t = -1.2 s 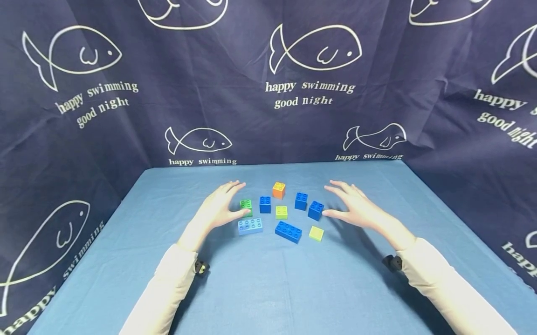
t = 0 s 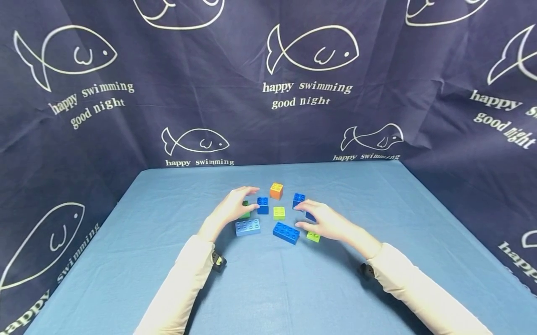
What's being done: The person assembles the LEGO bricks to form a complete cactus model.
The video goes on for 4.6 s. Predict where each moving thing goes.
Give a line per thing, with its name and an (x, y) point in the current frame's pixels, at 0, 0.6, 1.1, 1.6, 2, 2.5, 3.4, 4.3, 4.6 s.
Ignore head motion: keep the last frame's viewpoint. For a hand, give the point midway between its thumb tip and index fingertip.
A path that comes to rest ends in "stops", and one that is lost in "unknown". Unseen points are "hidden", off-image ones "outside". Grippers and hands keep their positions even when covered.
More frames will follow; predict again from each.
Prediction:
square dark blue brick: (263, 206) (263, 206) (263, 205) (263, 206) (262, 206) (264, 202) (268, 204) (273, 213) (275, 216)
long dark blue brick: (286, 233) (286, 233) (285, 233) (286, 233) (287, 234) (290, 232) (299, 221) (304, 217) (306, 215)
left hand: (264, 198) (266, 200) (269, 203) (268, 204) (268, 205) (270, 201) (275, 204) (279, 213) (281, 216)
right hand: (300, 218) (294, 224) (291, 229) (292, 234) (291, 236) (294, 234) (304, 221) (310, 217) (312, 215)

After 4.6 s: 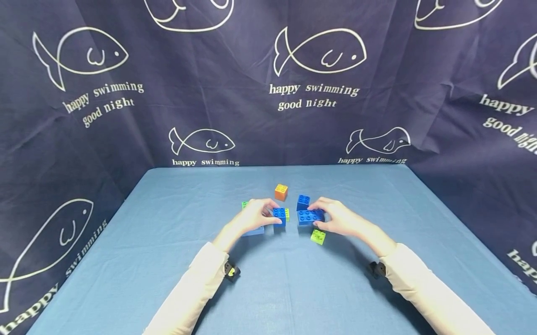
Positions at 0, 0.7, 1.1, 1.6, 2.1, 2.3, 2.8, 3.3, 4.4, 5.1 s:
square dark blue brick: (279, 217) (284, 225) (285, 226) (285, 229) (285, 230) (286, 229) (286, 233) stops
long dark blue brick: (310, 217) (312, 215) (309, 218) (304, 219) (302, 219) (300, 220) (297, 221) stops
left hand: (285, 217) (289, 225) (290, 227) (289, 229) stops
right hand: (317, 216) (317, 217) (314, 219) (310, 219) (307, 220) (305, 221) (302, 221) (299, 222) stops

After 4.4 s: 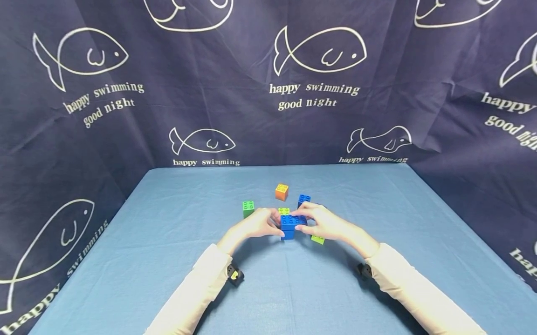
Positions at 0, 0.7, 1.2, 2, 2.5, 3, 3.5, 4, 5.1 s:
left hand: (287, 230) (287, 230) (287, 230) (288, 230) (287, 230) (288, 230) (287, 228) (284, 220) (288, 209)

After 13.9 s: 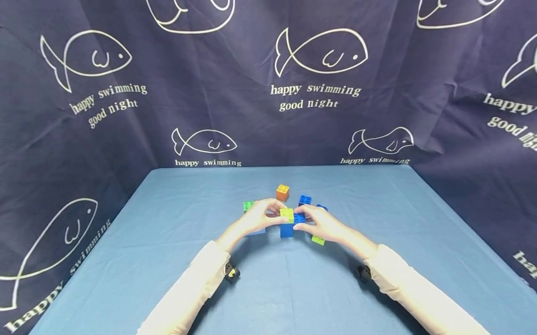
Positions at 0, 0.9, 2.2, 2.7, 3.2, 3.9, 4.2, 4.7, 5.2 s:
long light blue brick: (255, 232) (255, 232) (255, 232) (255, 232) (255, 232) (255, 227) (256, 227) (261, 223) (263, 217)
left hand: (292, 216) (291, 217) (269, 218) (265, 222) (262, 227) (262, 227) (262, 228) (267, 223) (270, 218)

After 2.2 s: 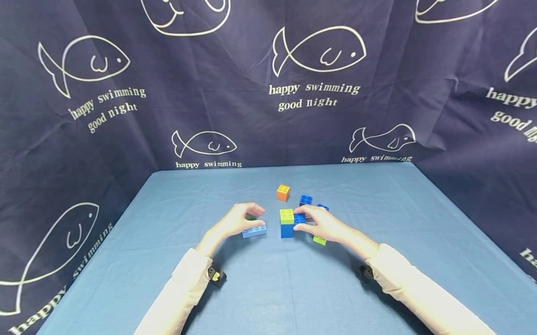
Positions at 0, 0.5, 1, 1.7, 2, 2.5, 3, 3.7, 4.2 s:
long light blue brick: (254, 230) (254, 230) (254, 230) (255, 229) (256, 228) (260, 224) (262, 218) (262, 212) (264, 207)
left hand: (269, 218) (265, 223) (262, 227) (262, 228) (262, 228) (267, 224) (270, 219) (269, 211) (272, 207)

